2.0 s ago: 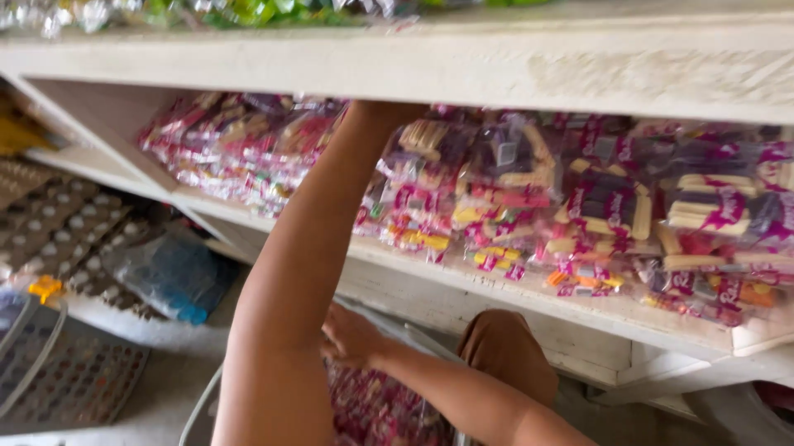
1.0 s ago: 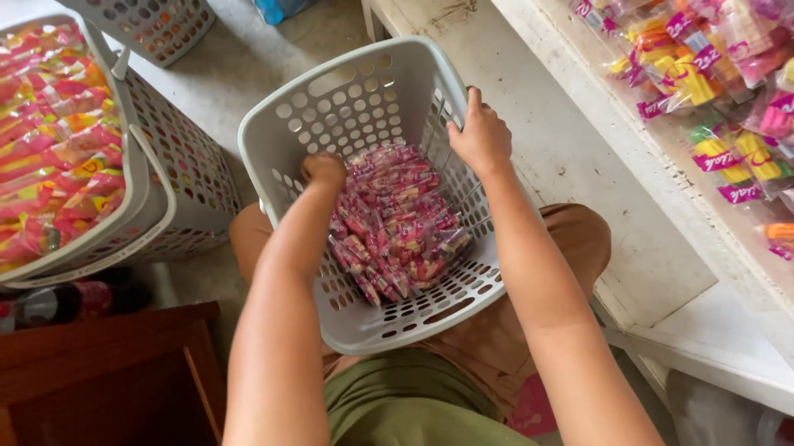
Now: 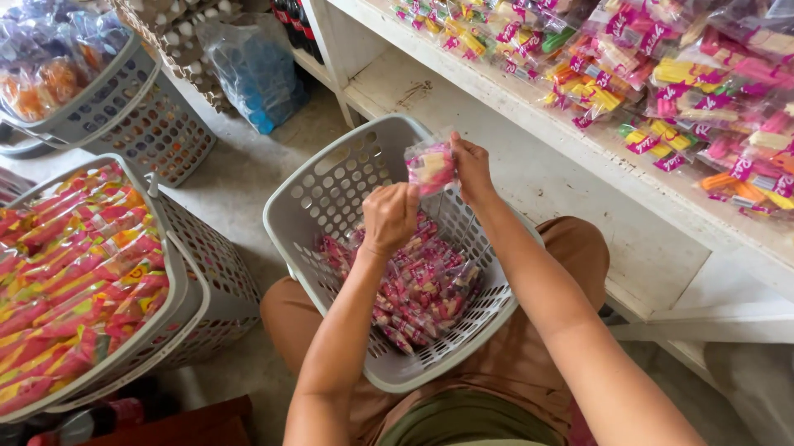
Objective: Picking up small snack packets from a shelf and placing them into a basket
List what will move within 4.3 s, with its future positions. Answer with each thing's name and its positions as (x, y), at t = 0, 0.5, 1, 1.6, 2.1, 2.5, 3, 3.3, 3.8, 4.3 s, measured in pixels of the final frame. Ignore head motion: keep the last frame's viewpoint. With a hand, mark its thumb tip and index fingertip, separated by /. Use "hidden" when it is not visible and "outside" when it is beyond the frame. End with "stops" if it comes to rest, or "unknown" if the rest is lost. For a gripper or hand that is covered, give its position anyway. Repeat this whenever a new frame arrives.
pink and cream snack packet: (431, 167) (434, 156) (399, 169) (392, 194) (410, 217) (382, 202) (365, 176) (411, 179) (444, 185) outside
left hand: (412, 186)/(409, 205) (396, 174)/(392, 180) (362, 169)/(371, 178) (373, 178)/(373, 185) (389, 182)/(390, 189) (355, 172)/(356, 186) (325, 174)/(334, 180) (386, 190)/(375, 182) (444, 219)/(426, 172) (456, 211)/(446, 187)
right hand: (452, 133)/(442, 148) (478, 126)/(465, 148) (433, 139)/(421, 157) (385, 193)/(385, 175) (397, 170)/(404, 193) (399, 176)/(408, 190) (408, 161)/(394, 167) (398, 184)/(406, 187) (458, 206)/(461, 202) outside

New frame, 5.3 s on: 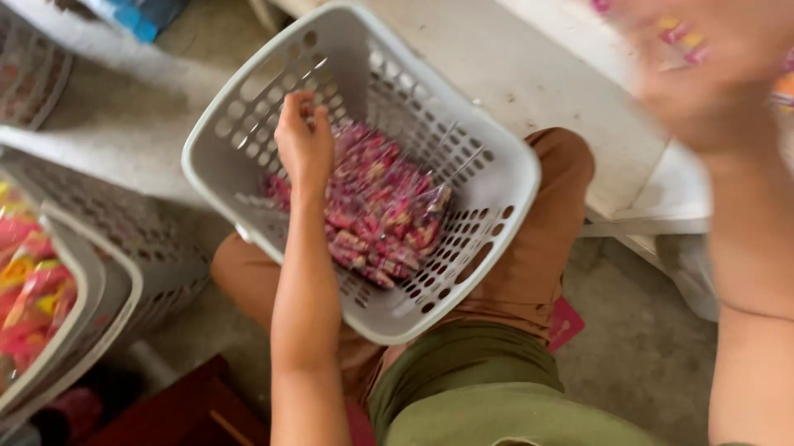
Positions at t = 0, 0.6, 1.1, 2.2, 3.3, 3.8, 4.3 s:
pink and cream snack packet: hidden (375, 204) (380, 93) hidden hidden hidden hidden
left hand: (320, 119)/(315, 103) (331, 110)/(329, 106) (383, 125)/(374, 117) (408, 117)/(401, 105) (393, 124)/(388, 118) (398, 107)/(387, 105) (382, 128)/(376, 123)
right hand: (548, 55)/(536, 56) (410, 186)/(411, 182) (403, 81)/(400, 70) outside outside outside (598, 95)/(597, 48)

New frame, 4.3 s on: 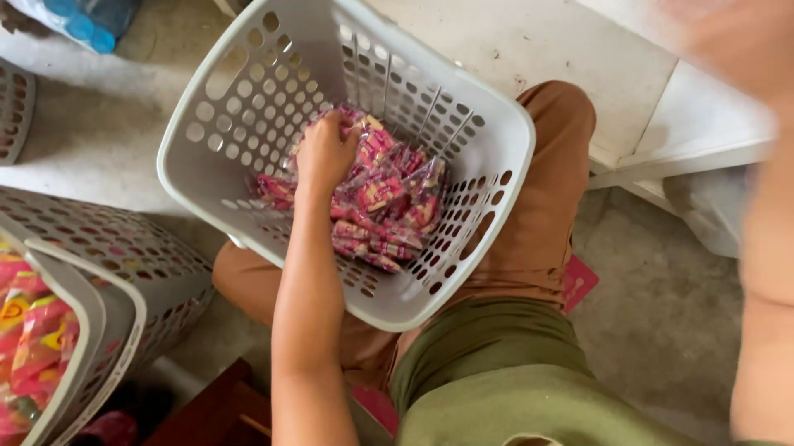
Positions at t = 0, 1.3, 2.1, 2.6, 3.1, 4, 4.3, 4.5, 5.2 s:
gray perforated plastic basket: (347, 161) (347, 161) (347, 161) (347, 161) (347, 161) (347, 161) (347, 161) (347, 161) (364, 80)
purple and cream snack packet: hidden (318, 88) (355, 19) hidden outside hidden hidden hidden hidden
purple and cream snack packet: hidden (279, 66) (253, 75) (325, 94) (316, 95) (314, 99) (250, 71) (264, 71) hidden
left hand: (357, 137)/(350, 132) (297, 100)/(289, 94) (253, 91)/(248, 93) (308, 114)/(291, 107) (301, 112)/(280, 105) (278, 117)/(278, 107) (241, 120)/(246, 92) (263, 130)/(252, 119) unknown
right hand: (569, 76)/(560, 27) (316, 70)/(320, 19) (372, 69)/(366, 5) unknown

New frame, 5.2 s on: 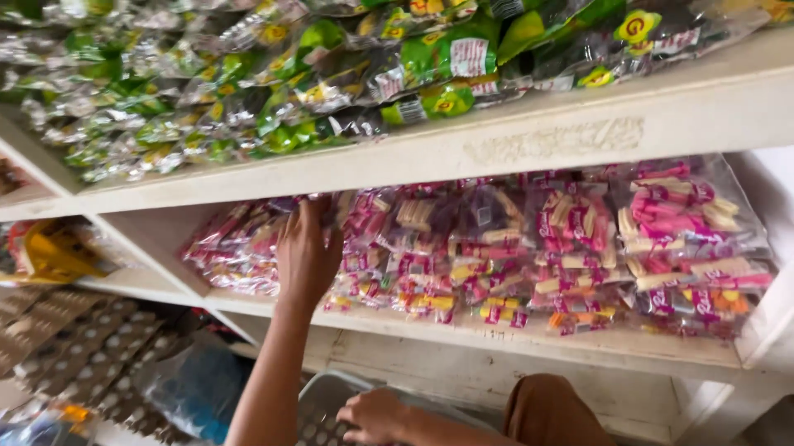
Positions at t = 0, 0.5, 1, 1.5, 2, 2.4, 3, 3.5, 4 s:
gray perforated plastic basket: (372, 419) (395, 431) outside stops
pink and cream snack packet: hidden hidden outside (383, 440) (326, 410) (328, 374) (328, 365) (332, 384) (333, 380)
pink and cream snack packet: hidden hidden outside outside outside outside (311, 399) (311, 397) (315, 392)
left hand: (330, 228)/(320, 202) (355, 208)/(350, 193) (316, 427)/(314, 420) (383, 440)/(372, 437) (326, 438)/(351, 445) outside (300, 414)/(298, 412) (312, 407)/(286, 410) (332, 424)/(310, 394)
right hand: (351, 435)/(343, 419) (354, 425)/(351, 413) (339, 397)/(333, 395) (344, 389)/(342, 389) (339, 423)/(343, 406) (340, 388)/(350, 375) (340, 365)/(344, 360) (328, 383)/(332, 369) (335, 385)/(340, 364)

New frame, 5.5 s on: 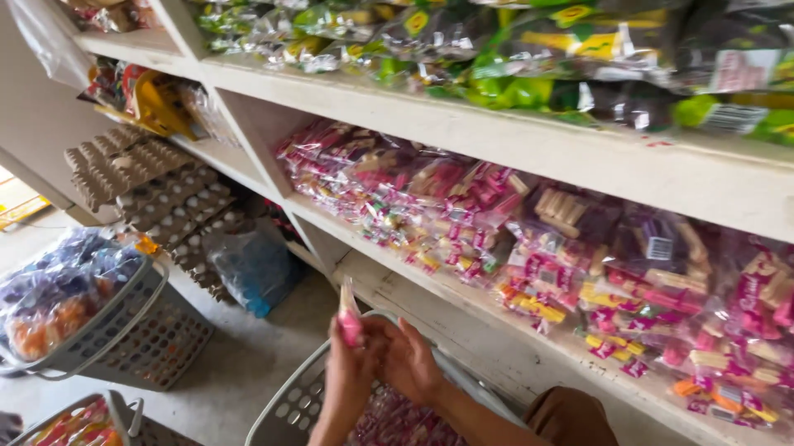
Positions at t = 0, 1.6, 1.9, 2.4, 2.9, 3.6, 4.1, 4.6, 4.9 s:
gray perforated plastic basket: (378, 403) (373, 427) outside stops
pink and cream snack packet: hidden hidden hidden hidden (330, 390) (294, 356) (252, 213) hidden hidden
pink and cream snack packet: hidden hidden hidden hidden (337, 390) (365, 356) (351, 372) (352, 378) (353, 378)
pink and cream snack packet: hidden hidden hidden hidden (342, 391) (376, 360) (356, 373) (357, 380) (358, 380)
left hand: (370, 348)/(348, 313) (297, 196)/(304, 192) (295, 403)/(301, 396) (314, 435)/(318, 427) (320, 406)/(327, 392) (296, 387)/(286, 379) (251, 234)/(240, 232) (341, 121)/(341, 96) (369, 119)/(370, 98)
right hand: (403, 317)/(366, 321) (388, 325)/(388, 296) (358, 382)/(351, 377) outside (345, 386)/(341, 374) (384, 349)/(375, 348) (360, 385)/(361, 374) (373, 390)/(367, 378) (376, 386)/(371, 378)

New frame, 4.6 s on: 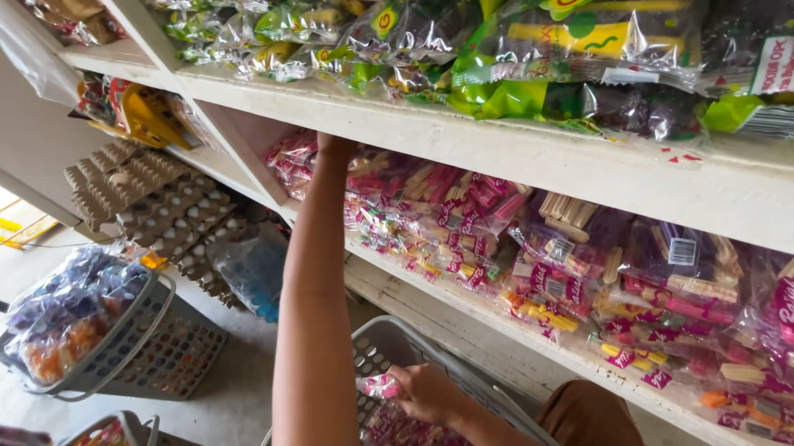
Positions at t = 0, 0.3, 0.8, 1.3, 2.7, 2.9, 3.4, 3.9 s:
pink and cream snack packet: (378, 385) (379, 385) (374, 389) (357, 383) hidden hidden hidden hidden
pink and cream snack packet: (383, 387) (384, 386) (376, 392) (387, 366) (371, 384) (373, 388) (379, 358) (383, 353)
left hand: (350, 126)/(349, 100) (379, 122)/(378, 100) (381, 116)/(379, 100) (321, 411)/(338, 413) (352, 142)/(359, 118) (359, 143)/(365, 115) (302, 293)/(295, 280) (368, 378)/(370, 366)
right hand: (400, 395)/(394, 384) (403, 391)/(398, 383) (383, 401)/(386, 390) (380, 359)/(394, 367) (387, 388)/(387, 379) (391, 396)/(389, 382) (384, 368)/(387, 369) (397, 345)/(389, 349)

